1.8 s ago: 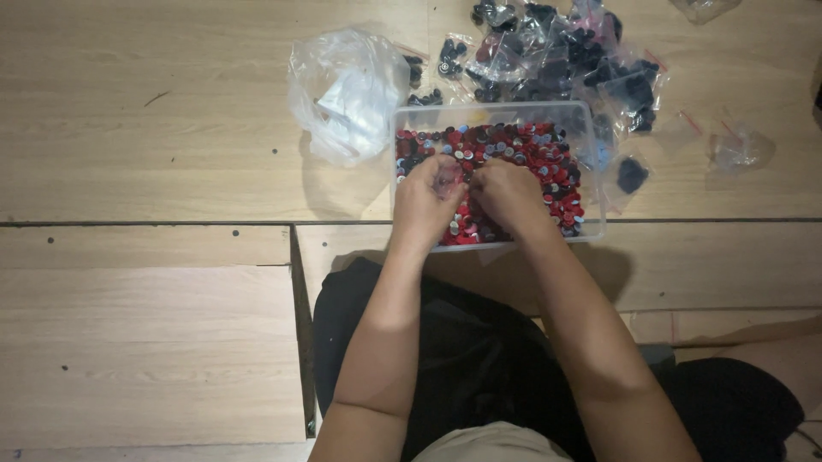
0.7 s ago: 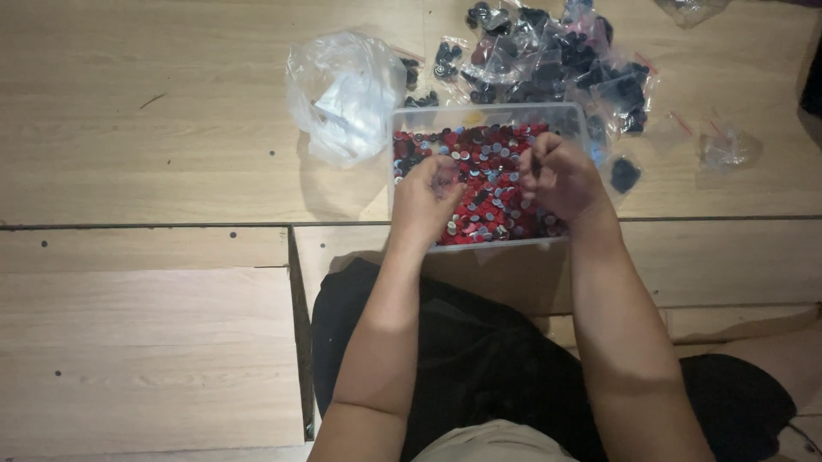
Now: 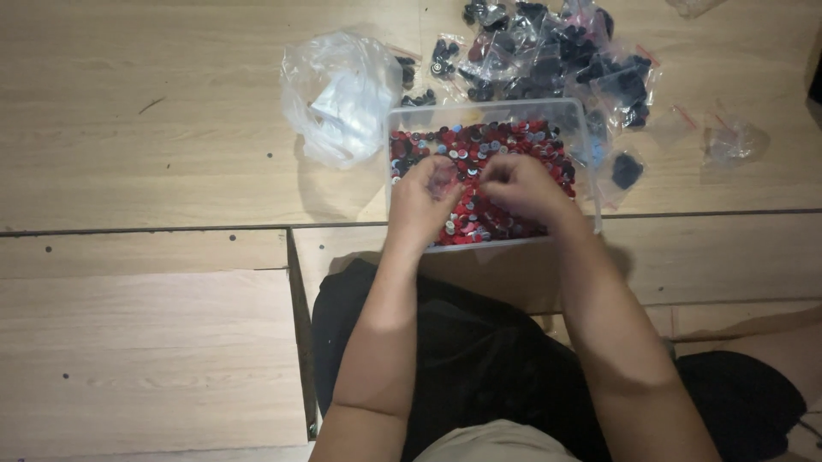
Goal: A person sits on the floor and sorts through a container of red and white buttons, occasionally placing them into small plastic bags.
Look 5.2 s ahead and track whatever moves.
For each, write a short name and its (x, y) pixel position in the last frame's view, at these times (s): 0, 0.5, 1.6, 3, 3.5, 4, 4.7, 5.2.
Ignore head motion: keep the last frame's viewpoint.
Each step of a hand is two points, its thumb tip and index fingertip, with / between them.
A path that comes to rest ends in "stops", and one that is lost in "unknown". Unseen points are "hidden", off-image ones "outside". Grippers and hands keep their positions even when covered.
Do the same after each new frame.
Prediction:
left hand: (465, 193)/(453, 169) (474, 193)/(461, 161) (480, 203)/(468, 177) (464, 180)/(454, 164) (462, 181)/(453, 167) (466, 188)/(455, 174) (469, 195)/(460, 179) (466, 196)/(461, 178)
right hand: (485, 193)/(478, 186) (474, 202)/(474, 198) (452, 183)/(442, 174) (469, 216)/(484, 224) (529, 177)/(515, 166) (502, 191)/(490, 183) (489, 210)/(485, 201) (486, 207)/(482, 200)

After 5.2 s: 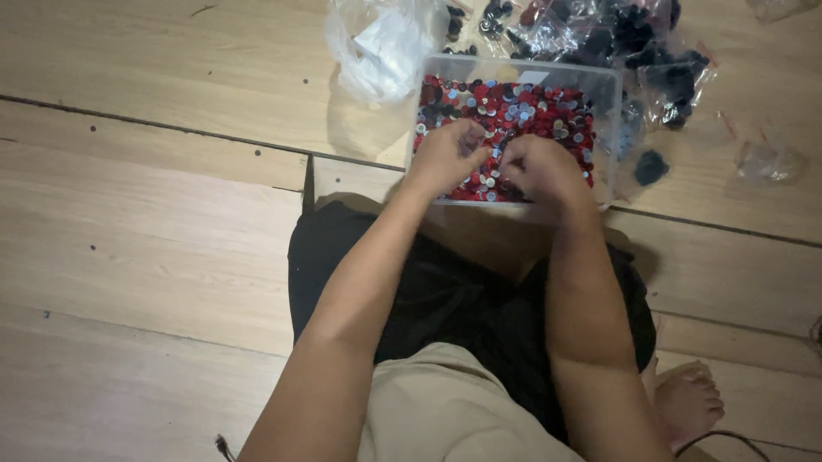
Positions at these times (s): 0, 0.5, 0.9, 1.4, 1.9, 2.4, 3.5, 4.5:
right hand: (502, 172)/(500, 165) (505, 138)/(499, 130) (501, 149)/(504, 141) (514, 137)/(509, 132) (495, 134)/(489, 131) (492, 146)/(488, 138) (487, 175)/(481, 170) (486, 169)/(484, 163)

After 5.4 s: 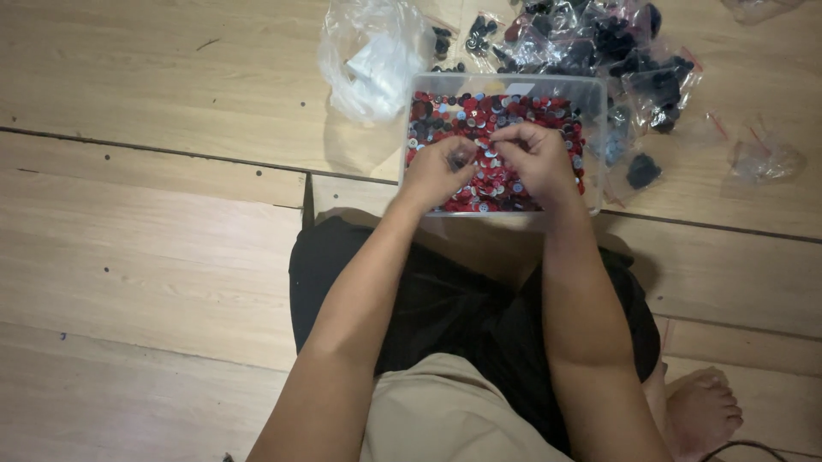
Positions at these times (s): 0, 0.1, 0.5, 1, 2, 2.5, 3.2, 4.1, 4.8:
small clear zip bag of buttons: (462, 157) (463, 157) (463, 160) (455, 150) (454, 147) (455, 150) (450, 148) (445, 140) (443, 148)
left hand: (473, 171)/(476, 150) (473, 172)/(478, 149) (477, 171)/(480, 148) (476, 158)/(473, 139) (472, 153)/(469, 136) (473, 157)/(471, 137) (465, 150)/(464, 133) (464, 140)/(465, 122) (456, 151)/(452, 138)
right hand: (501, 147)/(494, 137) (492, 150)/(481, 137) (480, 150)/(465, 150) (541, 167)/(525, 133) (503, 169)/(495, 168) (494, 157)/(492, 149) (463, 198)/(459, 191) (469, 159)/(461, 156) (506, 158)/(499, 151)

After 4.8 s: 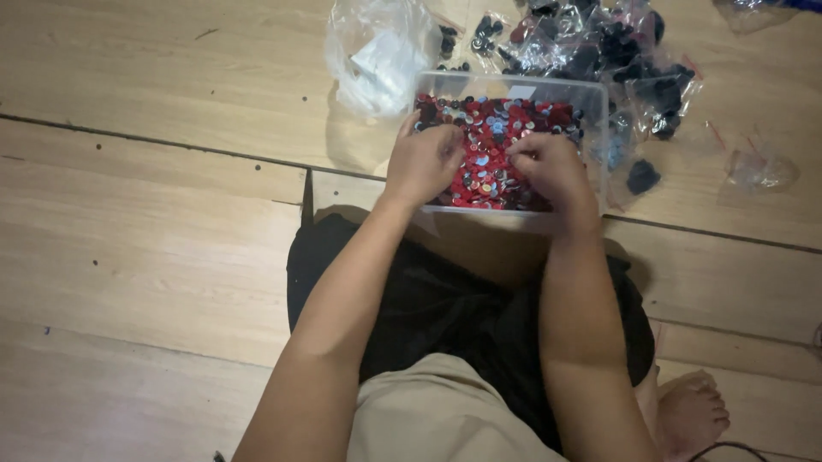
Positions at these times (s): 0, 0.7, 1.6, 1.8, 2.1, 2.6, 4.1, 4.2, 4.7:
left hand: (464, 153)/(460, 140) (462, 159)/(460, 144) (462, 169)/(458, 149) (464, 159)/(458, 148) (463, 160)/(457, 146) (458, 162)/(457, 152) (459, 140)/(450, 124) (460, 140)/(450, 124) (461, 151)/(456, 134)
right hand: (512, 162)/(505, 155) (511, 164)/(511, 148) (462, 150)/(451, 147) (477, 171)/(467, 167) (476, 181)/(470, 175) (466, 147)/(457, 142) (456, 184)/(454, 173) (453, 193)/(448, 186) (484, 138)/(480, 131)

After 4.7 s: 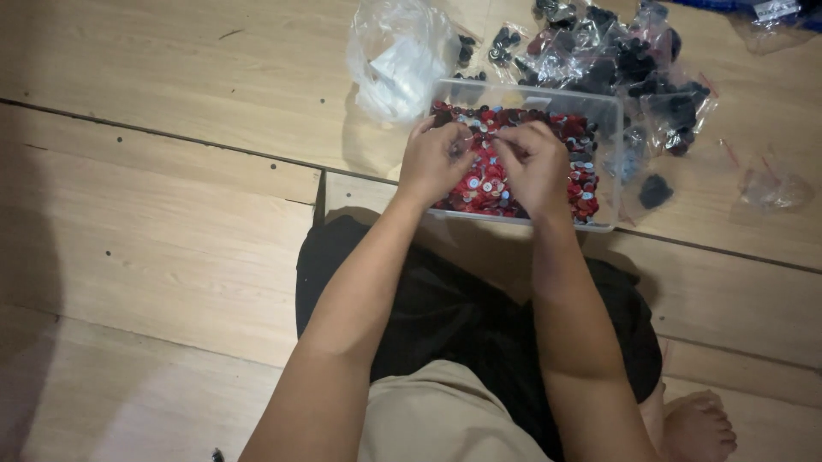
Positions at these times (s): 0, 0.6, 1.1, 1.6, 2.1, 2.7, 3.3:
small clear zip bag of buttons: (461, 148) (458, 146) (472, 153) (497, 167) stops
left hand: (474, 156)/(470, 139) (457, 128)/(471, 112) (482, 151)/(493, 131) (500, 153)/(516, 151) (495, 158)/(502, 154) (492, 161)/(499, 158) (500, 163)/(504, 164)
right hand: (497, 143)/(494, 136) (466, 193)/(460, 170) (533, 162)/(522, 150) (508, 166)/(504, 159) (513, 160)/(515, 156) (515, 160)/(513, 151) (512, 159)/(507, 165)

